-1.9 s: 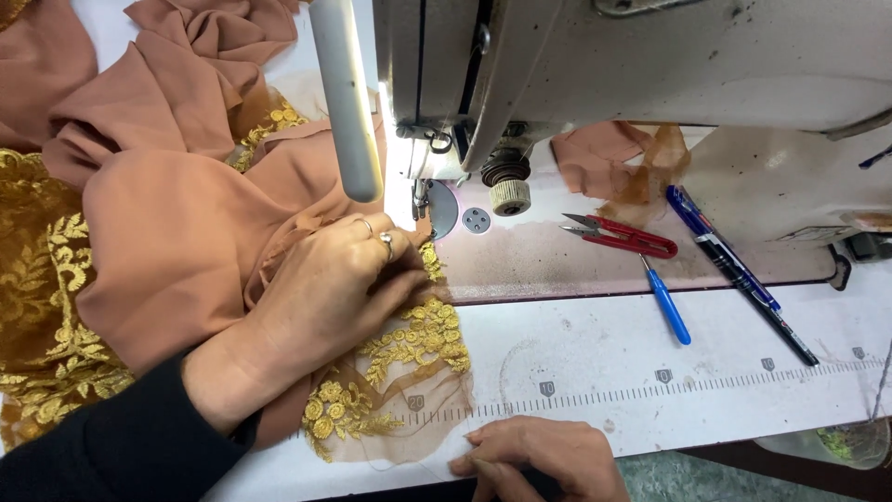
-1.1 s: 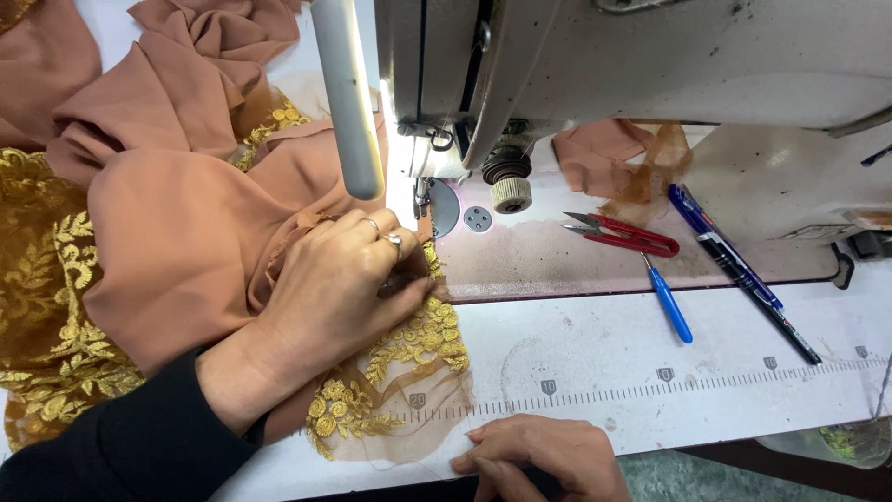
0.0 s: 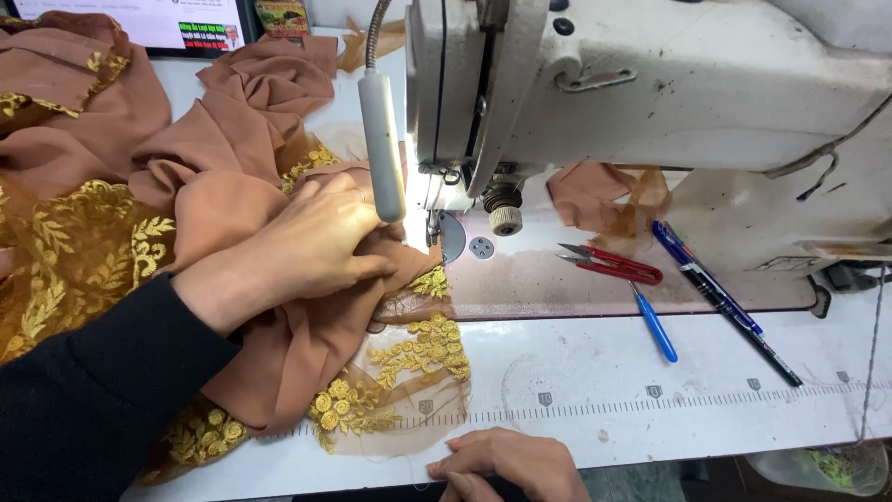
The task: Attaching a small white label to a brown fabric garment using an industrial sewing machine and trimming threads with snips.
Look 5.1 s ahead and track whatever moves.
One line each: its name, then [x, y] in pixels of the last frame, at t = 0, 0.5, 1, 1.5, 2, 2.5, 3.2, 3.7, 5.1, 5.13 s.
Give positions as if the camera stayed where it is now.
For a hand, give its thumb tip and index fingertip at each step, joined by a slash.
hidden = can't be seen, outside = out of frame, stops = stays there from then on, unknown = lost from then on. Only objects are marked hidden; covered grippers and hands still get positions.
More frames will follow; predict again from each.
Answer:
brown garment with gold lace: [240, 223] [246, 245] [239, 242] [246, 245] [250, 248] [252, 249] [245, 249] [240, 249] [240, 238] [240, 238]
white paper label strip: [415, 223] [415, 223] [412, 227] [415, 233] [415, 236] [414, 238] [418, 246] stops
left hand: [397, 269]/[389, 243] [399, 261]/[379, 281] [399, 269]/[362, 286] [391, 272]/[397, 288] [436, 285]/[405, 309] [444, 290]/[424, 293] [439, 310]/[434, 288] [433, 308]/[430, 285] [410, 260]/[389, 275] [406, 262]/[395, 275]
right hand: [445, 465]/[432, 477] [454, 461]/[442, 468] [523, 433]/[512, 439] [516, 440]/[508, 442] [493, 452]/[490, 469] [457, 480]/[450, 486] [504, 389]/[487, 386] [474, 293]/[437, 285] [463, 288]/[430, 282] [463, 288]/[429, 282]

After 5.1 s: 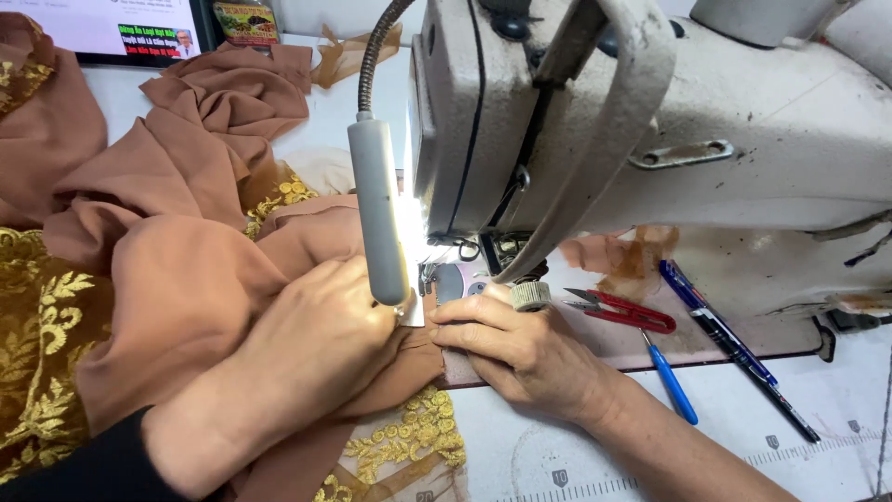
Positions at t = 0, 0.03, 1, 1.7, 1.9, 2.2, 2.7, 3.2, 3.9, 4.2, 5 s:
brown garment with gold lace: [198, 293] [198, 292] [203, 297] [208, 296] [209, 296] [215, 283] [220, 260] [229, 250] [225, 271] [232, 262] [255, 289]
white paper label strip: [413, 296] [413, 295] [411, 333] [413, 329] [416, 328] [423, 316] [424, 301] [424, 292] [424, 302] stops
left hand: [405, 309]/[380, 327] [399, 309]/[387, 326] [409, 381]/[421, 374] [399, 358]/[431, 336] [406, 348]/[433, 329] [411, 323]/[435, 316] [407, 309]/[431, 302] [416, 288]/[447, 295] [402, 331]/[409, 294] [349, 335]/[338, 255] [450, 451]/[432, 395]
right hand: [466, 340]/[428, 334] [465, 339]/[427, 334] [460, 340]/[427, 330] [463, 335]/[432, 330] [468, 331]/[432, 326] [472, 319]/[436, 319] [478, 304]/[437, 301] [479, 304]/[440, 291] [510, 426]/[451, 434] [508, 421]/[453, 431] [509, 422]/[462, 434]

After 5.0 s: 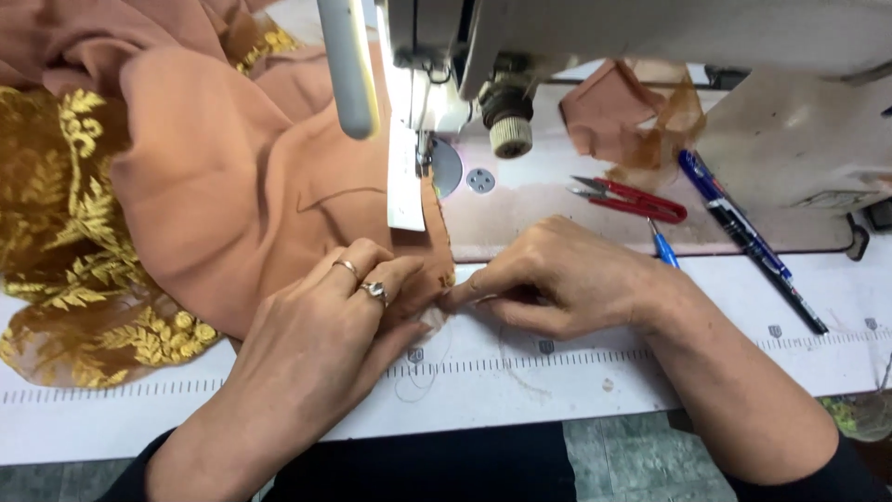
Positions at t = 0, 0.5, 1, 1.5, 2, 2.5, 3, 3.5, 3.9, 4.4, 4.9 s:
left hand: [430, 328]/[414, 278] [426, 313]/[437, 302] [436, 320]/[452, 301] [431, 312]/[441, 300] [434, 312]/[445, 302] [432, 312]/[442, 305] [435, 316]/[447, 301] [414, 320]/[416, 273] [425, 331]/[446, 276] [396, 335]/[427, 290] [399, 330]/[427, 286]
right hand: [488, 304]/[443, 314] [515, 305]/[459, 321] [522, 308]/[468, 323] [507, 365]/[434, 342] [509, 368]/[440, 347] [513, 363]/[442, 348] [506, 313]/[442, 314] [505, 320]/[431, 312] [504, 323]/[438, 319] [482, 236]/[459, 235] [464, 243]/[435, 238]

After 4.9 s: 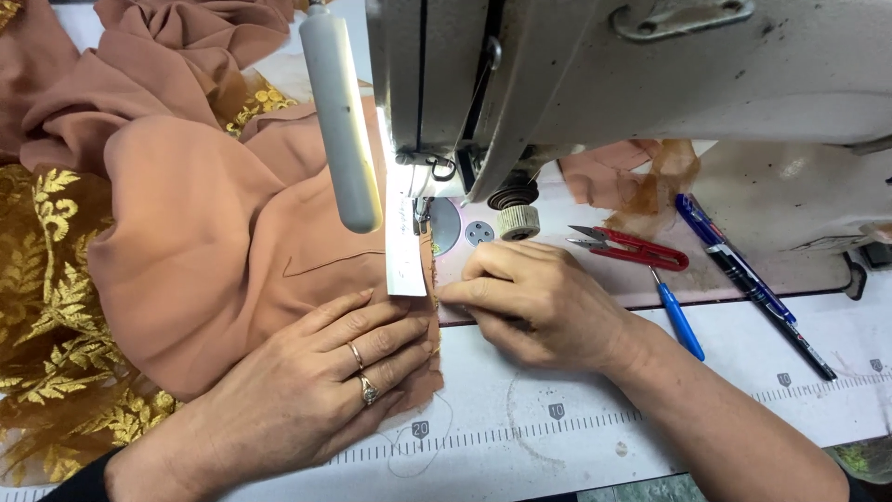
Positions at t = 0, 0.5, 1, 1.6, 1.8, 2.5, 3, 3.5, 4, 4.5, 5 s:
brown garment with gold lace: [216, 226] [214, 223] [220, 217] [215, 209] [216, 208] [228, 191] [233, 173] [233, 170] [234, 169] [236, 170] [241, 173]
white paper label strip: [403, 240] [403, 240] [410, 242] [407, 246] [408, 246] [417, 232] [418, 219] [417, 214] [421, 208] [421, 211] [419, 225]
left hand: [409, 395]/[436, 345] [414, 398]/[440, 344] [405, 288]/[418, 271] [413, 290]/[421, 276] [413, 285]/[423, 270] [413, 259]/[422, 252] [417, 255]/[434, 231] [419, 258]/[422, 245] [424, 256]/[428, 244] [425, 256]/[432, 242] [405, 256]/[392, 259]
right hand: [472, 297]/[442, 293] [476, 307]/[436, 302] [474, 301]/[440, 304] [463, 296]/[432, 298] [464, 293]/[433, 297] [465, 270]/[437, 273] [477, 264]/[440, 259] [482, 267]/[440, 263] stops

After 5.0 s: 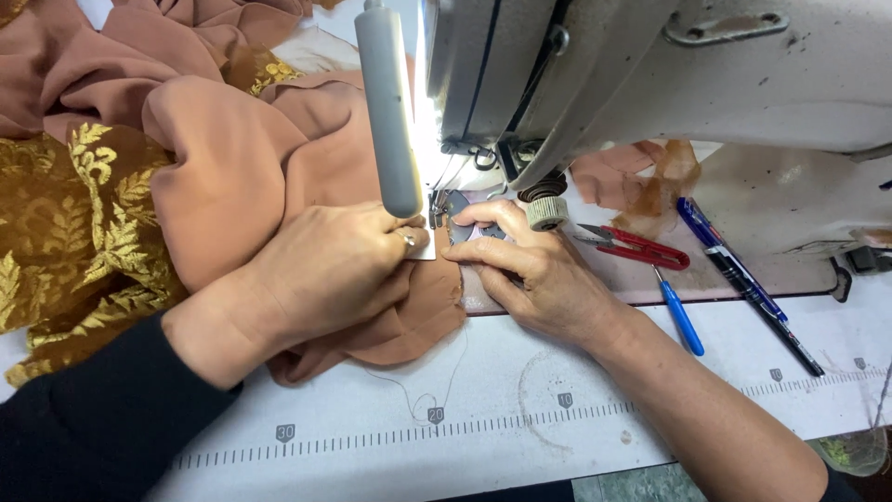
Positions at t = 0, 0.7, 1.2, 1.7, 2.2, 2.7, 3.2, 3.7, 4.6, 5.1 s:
brown garment with gold lace: [251, 165] [264, 181] [261, 185] [271, 183] [277, 178] [271, 184] [264, 186] [261, 185] [259, 182] [265, 179]
white paper label strip: [422, 223] [427, 252] stops
left hand: [409, 252]/[396, 255] [472, 314]/[433, 315] [440, 351]/[457, 319] [411, 313]/[433, 298] [444, 313]/[442, 291] [440, 316]/[452, 297] [443, 314]/[445, 297] [441, 316]/[453, 301] [433, 319]/[460, 306] [443, 323]/[459, 307]
right hand: [488, 260]/[449, 256] [487, 263]/[449, 259] [486, 261]/[448, 257] [487, 259]/[449, 254] [499, 268]/[474, 269] [496, 352]/[447, 336] [491, 354]/[443, 339] [480, 365]/[437, 332] [476, 370]/[440, 339] [502, 317]/[473, 312]

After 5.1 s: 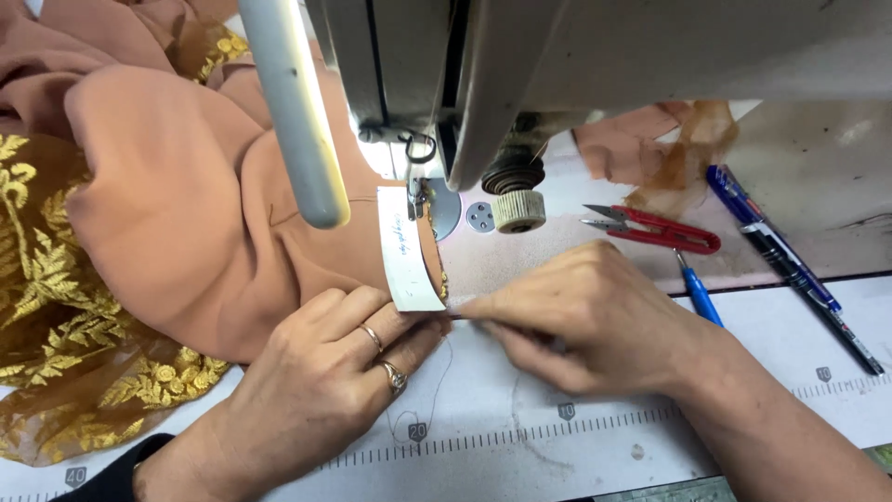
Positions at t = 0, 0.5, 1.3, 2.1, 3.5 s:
left hand: [426, 333]/[444, 314] [423, 335]/[445, 322] [413, 340]/[433, 330] [422, 364]/[390, 306] [397, 281]/[420, 253]
right hand: [495, 324]/[461, 319] [491, 296]/[447, 290] [472, 297]/[426, 291] [477, 297]/[431, 292] [472, 268]/[420, 269]

